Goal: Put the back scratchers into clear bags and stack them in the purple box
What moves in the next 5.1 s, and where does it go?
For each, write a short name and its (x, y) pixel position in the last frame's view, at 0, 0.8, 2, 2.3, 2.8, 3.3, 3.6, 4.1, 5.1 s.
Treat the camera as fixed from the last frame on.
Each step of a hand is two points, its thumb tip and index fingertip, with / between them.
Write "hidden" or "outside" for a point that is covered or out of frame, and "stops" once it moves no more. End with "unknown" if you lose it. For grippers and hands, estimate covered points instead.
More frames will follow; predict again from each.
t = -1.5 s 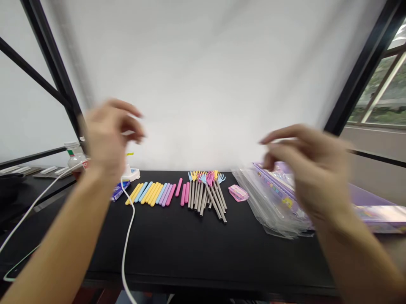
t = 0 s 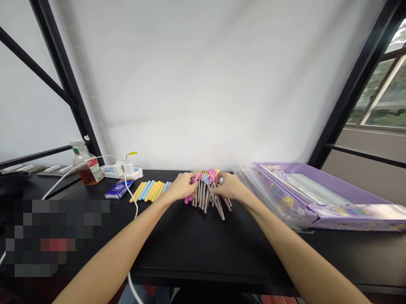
metal back scratcher with pink claw: (216, 185) (234, 161) (242, 170) (239, 172) (224, 172) (229, 177) (228, 180) (222, 181) (220, 182)
pink handle grip: (196, 178) (201, 179) (202, 183) (202, 183) (195, 177) (191, 183) stops
left hand: (198, 184)/(199, 186) (208, 179)/(212, 178) (209, 185)/(207, 189) (209, 185)/(208, 187) (202, 179)/(199, 179) (180, 154)/(199, 165) (175, 154)/(194, 164) (178, 154)/(194, 167) (181, 156)/(195, 169)
right hand: (215, 191)/(218, 185) (232, 159)/(232, 157) (229, 162)/(237, 178) (220, 167)/(227, 184) (244, 152)/(243, 163) (239, 154)/(239, 174) (230, 170)/(236, 179) (222, 177)/(229, 180) (219, 177)/(226, 181)

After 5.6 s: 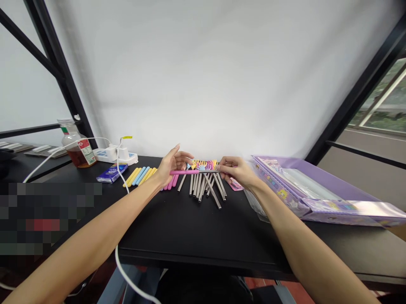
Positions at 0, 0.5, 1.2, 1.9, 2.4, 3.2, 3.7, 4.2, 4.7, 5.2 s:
metal back scratcher with pink claw: (217, 171) (227, 163) (236, 158) (239, 160) (238, 161) (220, 166) (218, 172) (217, 173) (217, 168) (214, 165)
pink handle grip: (185, 172) (197, 170) (202, 166) (207, 169) (208, 168) (192, 168) (191, 170) (191, 172) (195, 168) (173, 164)
left hand: (180, 144)/(192, 158) (204, 170)/(206, 169) (202, 169)/(196, 169) (209, 172)/(205, 175) (211, 171)/(207, 176) (205, 169)/(204, 166) (204, 171)/(202, 169) (203, 174)/(200, 171) (206, 170)/(203, 168) (199, 166)/(201, 165)
right hand: (215, 167)/(221, 171) (228, 160)/(232, 162) (235, 141)/(242, 165) (231, 144)/(240, 166) (230, 145)/(239, 166) (222, 164)/(229, 174) (219, 175)/(224, 185) (216, 176)/(225, 185) (215, 170)/(221, 177) (230, 168)/(229, 169)

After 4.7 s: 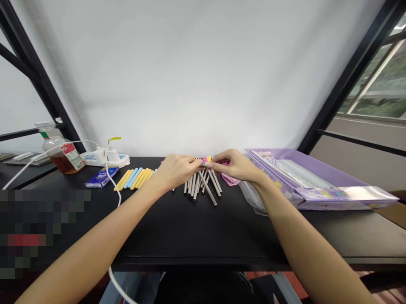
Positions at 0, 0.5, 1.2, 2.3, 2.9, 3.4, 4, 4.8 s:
metal back scratcher with pink claw: (211, 165) (208, 162) (211, 147) (200, 154) (214, 152) (201, 156) (222, 149) (218, 152)
pink handle grip: (189, 165) (166, 163) (145, 157) (124, 166) (152, 164) (169, 165) (139, 151) (137, 149)
left hand: (200, 167)/(197, 165) (193, 164)/(195, 162) (169, 155)/(169, 157) (184, 156)/(186, 159) (186, 157)/(180, 162) (195, 160)/(193, 160) (157, 150)/(156, 152) (147, 149)/(149, 151)
right hand: (209, 167)/(216, 174) (223, 164)/(223, 165) (250, 133)/(255, 138) (251, 133)/(243, 145) (260, 137)/(254, 144) (210, 147)/(205, 152) (306, 139)/(293, 141) (300, 143)/(292, 148)

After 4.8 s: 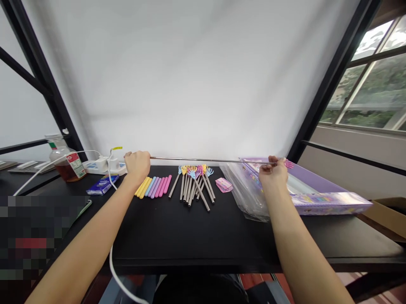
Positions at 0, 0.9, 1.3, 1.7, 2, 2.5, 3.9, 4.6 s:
metal back scratcher with pink claw: (211, 160) (193, 153) (205, 177) (202, 179) (201, 170) (193, 160) (188, 167) (196, 173)
pink handle grip: (136, 158) (173, 167) (181, 182) (178, 184) (181, 182) (190, 189) (212, 175) (224, 176)
clear plastic bag: hidden hidden (248, 190) (248, 191) (243, 183) (189, 169) (158, 173) (158, 175)
left hand: (146, 158)/(147, 160) (189, 161)/(186, 161) (196, 181)/(198, 179) (194, 182)/(194, 184) (197, 176)/(196, 182) (196, 165)/(201, 170) (183, 167)/(179, 157) (185, 163)/(180, 162)
right hand: (283, 152)/(276, 156) (209, 160)/(207, 152) (249, 178)/(245, 172) (247, 179)/(244, 172) (236, 165)/(235, 163) (193, 183)/(193, 185) (202, 172)/(203, 180) (210, 175)/(214, 184)

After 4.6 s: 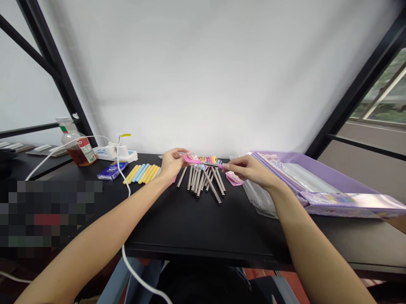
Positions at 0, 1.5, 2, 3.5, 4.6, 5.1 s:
metal back scratcher with pink claw: (207, 164) (212, 166) (213, 165) (198, 158) (181, 150) (190, 153)
pink handle grip: (237, 168) (239, 168) (240, 168) (224, 169) (200, 165) (207, 174)
clear plastic bag: (167, 164) (167, 162) (173, 165) (192, 155) (190, 157) (198, 162)
left hand: (195, 153)/(190, 152) (195, 156)/(192, 159) (198, 157)/(196, 157) (211, 159)/(223, 158) (198, 157)/(199, 151) (209, 165)/(208, 161)
right hand: (222, 167)/(226, 177) (228, 167)/(236, 175) (224, 168)/(231, 176) (237, 149)/(227, 154) (215, 171)/(212, 161) (210, 174)/(214, 173)

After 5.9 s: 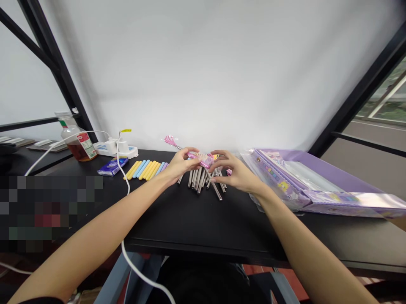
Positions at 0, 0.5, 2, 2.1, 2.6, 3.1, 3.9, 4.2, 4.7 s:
metal back scratcher with pink claw: (181, 149) (183, 152) (200, 171) (200, 174) (202, 181) (206, 183) stops
pink handle grip: (200, 161) (201, 163) (211, 197) (213, 201) (213, 209) (219, 213) stops
clear plastic bag: (193, 156) (195, 158) (211, 187) (214, 192) (215, 201) (219, 203) stops
small pink label card: hidden hidden hidden hidden (234, 174) (234, 174) (227, 173) stops
right hand: (210, 180)/(210, 175) (212, 172)/(209, 172) (220, 194)/(223, 195) (221, 175)/(225, 179) (237, 178)/(233, 172) (236, 176)/(237, 175) (233, 173)/(233, 173) (234, 173)/(229, 171) (228, 174)/(217, 167)

